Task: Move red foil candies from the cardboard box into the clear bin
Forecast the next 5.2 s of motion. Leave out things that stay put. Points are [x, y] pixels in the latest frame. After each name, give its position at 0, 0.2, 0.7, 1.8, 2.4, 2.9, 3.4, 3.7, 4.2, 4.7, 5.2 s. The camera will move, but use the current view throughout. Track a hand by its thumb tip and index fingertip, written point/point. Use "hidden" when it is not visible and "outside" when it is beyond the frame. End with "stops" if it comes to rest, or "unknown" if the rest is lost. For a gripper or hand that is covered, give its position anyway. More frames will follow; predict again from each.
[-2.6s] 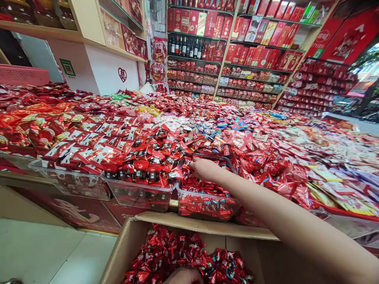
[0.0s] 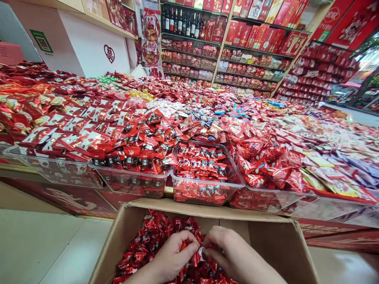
red foil candy: [203, 252] [200, 223] [196, 173] [200, 175] hidden hidden hidden hidden hidden hidden hidden
red foil candy: hidden [193, 247] [192, 242] [193, 243] [193, 243] [192, 245] [192, 245] [191, 246] [191, 246] [186, 240] [197, 244]
left hand: [198, 244]/[198, 249] [199, 244]/[197, 251] [194, 236]/[194, 241] [195, 240]/[194, 245] [194, 242]/[195, 246] [194, 245]/[195, 247] [194, 247]/[195, 248] [192, 248]/[195, 248] [193, 249]/[195, 249] [185, 235]/[194, 223] [199, 254]/[198, 225]
right hand: [210, 247]/[207, 248] [216, 188]/[212, 191] [200, 185]/[199, 180] [207, 179]/[202, 181] [212, 188]/[212, 182] [219, 188]/[217, 182] [209, 187]/[209, 182] [207, 180]/[205, 179] [201, 186]/[194, 184] [215, 190]/[206, 188] [201, 236]/[198, 234]

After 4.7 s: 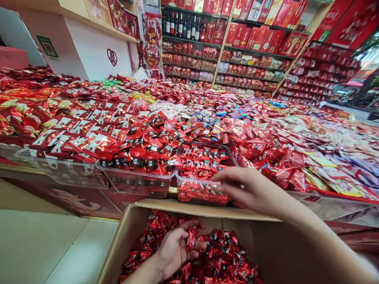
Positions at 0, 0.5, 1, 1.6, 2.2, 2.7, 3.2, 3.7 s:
red foil candy: [191, 239] [202, 243] [204, 244] [202, 168] [202, 173] hidden hidden hidden
left hand: [189, 234]/[198, 223] [205, 252]/[203, 224] [202, 243]/[198, 231] [199, 244]/[200, 237] [201, 257]/[203, 245] [202, 261]/[204, 248] [204, 265]/[205, 251] [206, 268]/[208, 255]
right hand: [220, 189]/[211, 187] [206, 235]/[203, 233] [209, 249]/[210, 247] [202, 170]/[207, 169] [206, 182]/[204, 181] [195, 186]/[191, 179] [192, 187]/[193, 178] [197, 179]/[196, 173]

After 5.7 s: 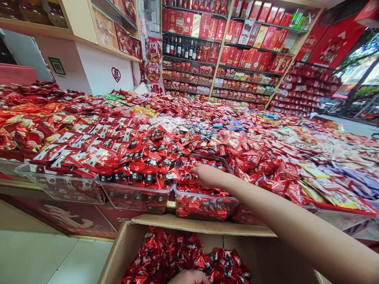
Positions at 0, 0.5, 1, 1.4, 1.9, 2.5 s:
red foil candy: hidden hidden [191, 266] [197, 253] [200, 248] [205, 256]
right hand: [198, 180]/[193, 177] [199, 202]/[193, 202] [207, 282]/[206, 281] [204, 249]/[200, 248] [206, 253]/[206, 242] [216, 255]/[211, 258]

